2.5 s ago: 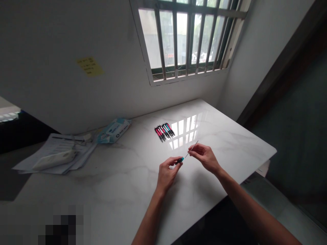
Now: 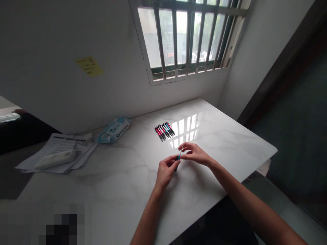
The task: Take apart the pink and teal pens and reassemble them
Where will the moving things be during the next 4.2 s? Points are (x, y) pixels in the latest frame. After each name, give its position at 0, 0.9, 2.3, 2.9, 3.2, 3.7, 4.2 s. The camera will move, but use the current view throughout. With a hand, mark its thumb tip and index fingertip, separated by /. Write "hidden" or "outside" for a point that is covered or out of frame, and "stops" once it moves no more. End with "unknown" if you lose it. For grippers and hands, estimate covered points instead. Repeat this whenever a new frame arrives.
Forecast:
teal pen barrel: (177, 159) (160, 156) (166, 160) stops
black pen grip section: hidden (183, 132) (175, 151) stops
thin ink refill: (181, 150) (169, 150) hidden hidden hidden hidden hidden
left hand: (182, 160)/(181, 157) (163, 156)/(165, 152) (169, 159)/(171, 156) stops
right hand: (180, 158)/(179, 150) (181, 135)/(180, 132) (176, 153)/(172, 152) (177, 155)/(173, 151) (179, 153)/(176, 153) (177, 154)/(174, 150) (176, 156)/(175, 154)

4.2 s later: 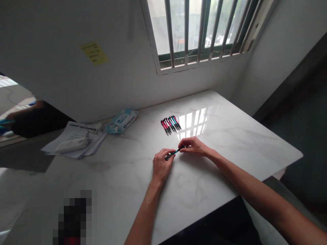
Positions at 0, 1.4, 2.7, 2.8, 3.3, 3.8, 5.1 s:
teal pen barrel: (171, 154) (169, 153) (169, 153) (169, 153) (169, 153) (170, 154) (181, 123)
black pen grip section: (181, 148) (179, 149) (178, 147) (177, 147) (177, 146) (177, 148) (190, 126)
left hand: (174, 154)/(176, 152) (174, 152)/(174, 151) (173, 151)/(173, 151) (173, 152)/(173, 151) (172, 151)/(173, 151) (174, 152)/(173, 151) (163, 150)/(164, 147)
right hand: (181, 151)/(179, 149) (181, 145)/(185, 151) (181, 146)/(180, 146) (180, 146)/(181, 147) (181, 147)/(180, 145) (181, 145)/(182, 147) (193, 127)/(192, 128)

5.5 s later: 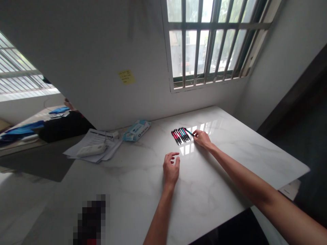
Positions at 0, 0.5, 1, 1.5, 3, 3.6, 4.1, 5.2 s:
teal pen barrel: (189, 132) (186, 130) (186, 131) (187, 130) (178, 155) (182, 160) (181, 159) (183, 155)
black pen grip section: (193, 135) (189, 136) (189, 137) (191, 135) (183, 150) (185, 151) (184, 151) (187, 146)
small pen tip cone: hidden hidden hidden hidden (185, 147) (187, 145) (188, 140) (203, 137)
left hand: (178, 157)/(179, 154) (178, 158)/(180, 155) (179, 158)/(181, 155) (179, 158)/(181, 156) (182, 152)/(183, 150) (184, 151)/(187, 155) (185, 151)/(186, 155) (187, 153)/(188, 160)
right hand: (195, 137)/(193, 135) (190, 136)/(189, 135) (194, 136)/(194, 137) (192, 135)/(194, 137) (185, 147)/(184, 146) (187, 146)/(186, 141) (188, 142)/(187, 139) (183, 150)/(188, 155)

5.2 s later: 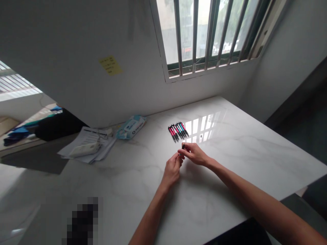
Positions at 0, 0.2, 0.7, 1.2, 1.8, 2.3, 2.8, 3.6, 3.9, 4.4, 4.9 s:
teal pen barrel: (178, 157) (178, 156) (180, 155) (181, 159) (181, 159) (181, 159) (181, 157) (181, 158) (181, 158) (178, 155) (165, 156)
black pen grip section: (183, 146) (180, 146) (183, 146) (181, 148) (180, 148) (181, 146) (201, 120) (203, 136) stops
left hand: (182, 155)/(184, 161) (181, 153)/(182, 160) (184, 156)/(184, 152) (183, 155)/(183, 152) (184, 155)/(182, 152) (184, 155)/(183, 152) (183, 156)/(183, 153) (184, 156)/(183, 153) (183, 155)/(183, 152) (181, 156)/(182, 155) (175, 152)/(175, 151)
right hand: (177, 151)/(184, 156) (178, 152)/(182, 152) (181, 152)/(177, 140) (181, 152)/(178, 140) (181, 152)/(177, 141) (181, 151)/(178, 140) (200, 125)/(200, 119) (204, 138)/(202, 134) (188, 143)/(187, 142) (179, 147)/(181, 147) (179, 155)/(177, 154)

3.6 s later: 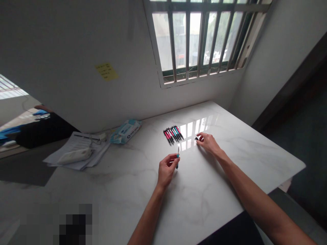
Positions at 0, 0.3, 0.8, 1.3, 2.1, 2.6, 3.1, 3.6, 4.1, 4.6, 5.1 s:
teal pen barrel: (177, 161) (177, 160) (174, 158) (161, 159) (165, 160) (181, 150) (189, 142) (193, 140) (193, 140) (191, 142) (199, 139)
thin ink refill: (178, 150) (177, 149) (176, 150) (175, 155) (206, 142) (203, 141) (201, 140) (201, 140) (201, 141) (202, 142) (204, 144)
left hand: (180, 158)/(179, 156) (179, 157)/(179, 155) (177, 158)/(178, 157) (171, 155)/(171, 154) (174, 158)/(173, 156) (188, 150)/(188, 150) (194, 142)/(193, 140) (196, 141)/(195, 140) (196, 139)/(196, 138) (192, 136)/(189, 133) (198, 142)/(194, 142)
right hand: (198, 141)/(196, 137) (183, 146)/(183, 145) (175, 149)/(177, 149) (175, 157)/(173, 157) (205, 140)/(204, 138) (206, 138)/(202, 138) (202, 139)/(200, 139) (202, 139)/(198, 139) (204, 139)/(199, 137) (193, 151)/(195, 148) (202, 133)/(200, 133)

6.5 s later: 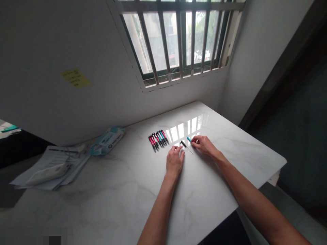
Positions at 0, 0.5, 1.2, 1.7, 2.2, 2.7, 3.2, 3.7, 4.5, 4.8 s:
left hand: (183, 152)/(184, 147) (182, 149)/(185, 148) (184, 148)/(185, 148) (186, 147)/(187, 146) (183, 148)/(184, 144) (181, 147)/(181, 138) (175, 149)/(175, 141) (173, 156)/(178, 151) (167, 151)/(171, 145) (144, 157)/(152, 147)

